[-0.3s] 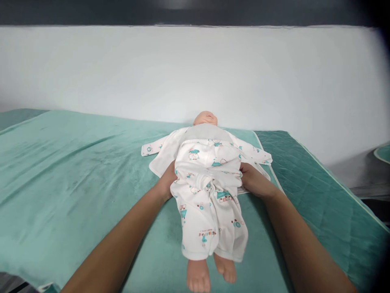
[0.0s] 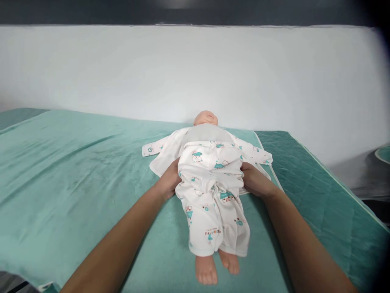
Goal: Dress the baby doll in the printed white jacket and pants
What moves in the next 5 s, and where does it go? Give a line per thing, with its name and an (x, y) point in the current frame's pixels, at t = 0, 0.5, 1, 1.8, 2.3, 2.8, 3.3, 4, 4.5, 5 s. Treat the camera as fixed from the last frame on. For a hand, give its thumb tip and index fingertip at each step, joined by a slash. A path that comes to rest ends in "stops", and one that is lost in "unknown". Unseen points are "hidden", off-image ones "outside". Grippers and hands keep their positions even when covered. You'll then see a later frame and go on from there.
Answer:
left hand: (199, 176)/(199, 159) (198, 170)/(200, 160) (198, 167)/(199, 157) (198, 165)/(198, 157) (195, 164)/(197, 157) (188, 165)/(188, 158) (190, 166)/(190, 158) (189, 151)/(191, 147) (188, 139)/(186, 141) (188, 141)/(186, 141)
right hand: (227, 176)/(221, 173) (229, 171)/(232, 173) (226, 163)/(223, 159) (228, 166)/(224, 159) (232, 158)/(230, 164) (231, 156)/(232, 163) (230, 159)/(230, 155) (231, 156)/(228, 154) (234, 146)/(233, 148) (228, 143)/(227, 144)

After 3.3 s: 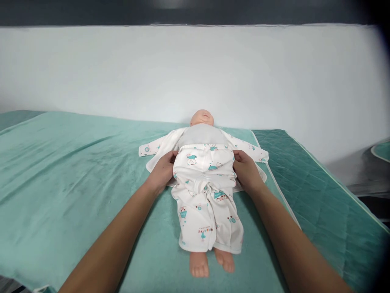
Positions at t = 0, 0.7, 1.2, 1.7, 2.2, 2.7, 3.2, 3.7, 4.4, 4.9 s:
printed white baby pants: (206, 195) (206, 194) (205, 191) (203, 190) (201, 191) (204, 191) (205, 192) (205, 191) (203, 190) (201, 185)
left hand: (186, 166)/(186, 157) (184, 151)/(187, 147) (183, 138)/(182, 141) (184, 141)/(182, 141) (180, 140)/(182, 139) (184, 139)/(185, 140) (180, 139)/(181, 135) (181, 137)/(181, 132) (178, 159)/(181, 153) (176, 186)/(177, 188)
right hand: (226, 158)/(226, 154) (227, 155)/(224, 153) (230, 145)/(229, 147) (224, 143)/(223, 143) (216, 136)/(214, 136) (207, 127)/(212, 131) (208, 130)/(212, 134) (208, 130)/(211, 136) (222, 131)/(220, 131) (229, 187)/(227, 191)

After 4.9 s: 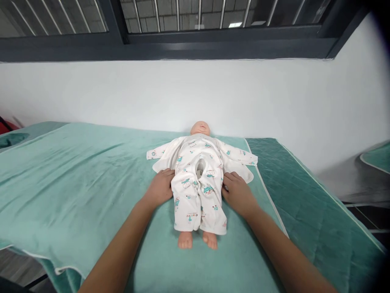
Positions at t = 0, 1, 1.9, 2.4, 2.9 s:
left hand: (177, 183)/(178, 185) (187, 138)/(186, 139) (187, 140)/(184, 143) (187, 139)/(184, 142) (187, 141)/(187, 140)
right hand: (222, 185)/(220, 188) (204, 135)/(205, 137) (205, 141)/(207, 142) (208, 136)/(212, 140) (206, 138)/(203, 137)

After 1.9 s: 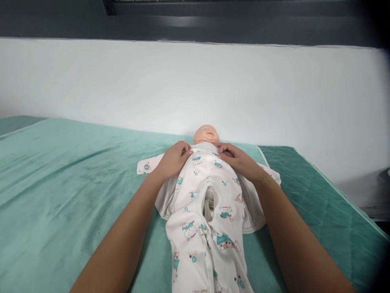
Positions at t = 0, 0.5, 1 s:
right hand: (218, 155)/(220, 155) (220, 146)/(224, 151) (218, 149)/(213, 147)

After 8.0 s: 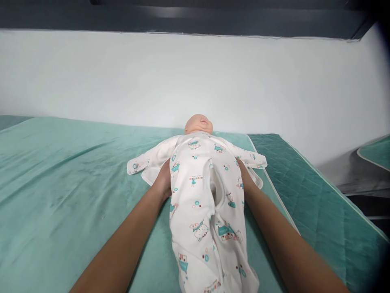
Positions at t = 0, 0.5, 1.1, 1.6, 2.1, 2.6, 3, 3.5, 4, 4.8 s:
right hand: (220, 162)/(215, 152) (219, 161)/(216, 153) (226, 157)/(223, 153) (230, 152)/(227, 150) (185, 141)/(190, 143) (187, 152)/(189, 147) (181, 146)/(184, 145) (180, 140)/(184, 138) (185, 140)/(186, 140) (222, 149)/(222, 150)

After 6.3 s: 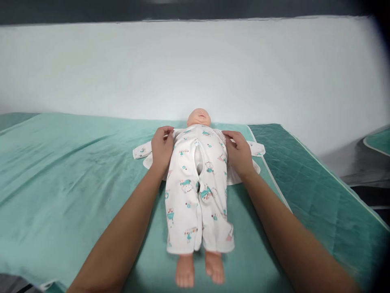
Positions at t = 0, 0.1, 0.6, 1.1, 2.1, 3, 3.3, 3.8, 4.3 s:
printed white baby pants: (198, 184) (198, 184) (197, 188) (196, 194) (199, 188) (199, 195) stops
printed white baby jacket: (199, 143) (198, 145) (197, 152) stops
left hand: (171, 135)/(174, 131) (165, 151)/(167, 146) (173, 256)/(177, 245) (162, 269)/(165, 274) (214, 271)/(216, 262) (205, 282)/(218, 273) (201, 276)/(215, 256) (197, 292)/(213, 287) (168, 272)/(171, 256)
right hand: (227, 141)/(221, 135) (231, 155)/(227, 147) (207, 257)/(201, 250) (193, 272)/(186, 275) (240, 263)/(230, 260) outside (239, 284)/(232, 280) outside (216, 292)/(204, 271)

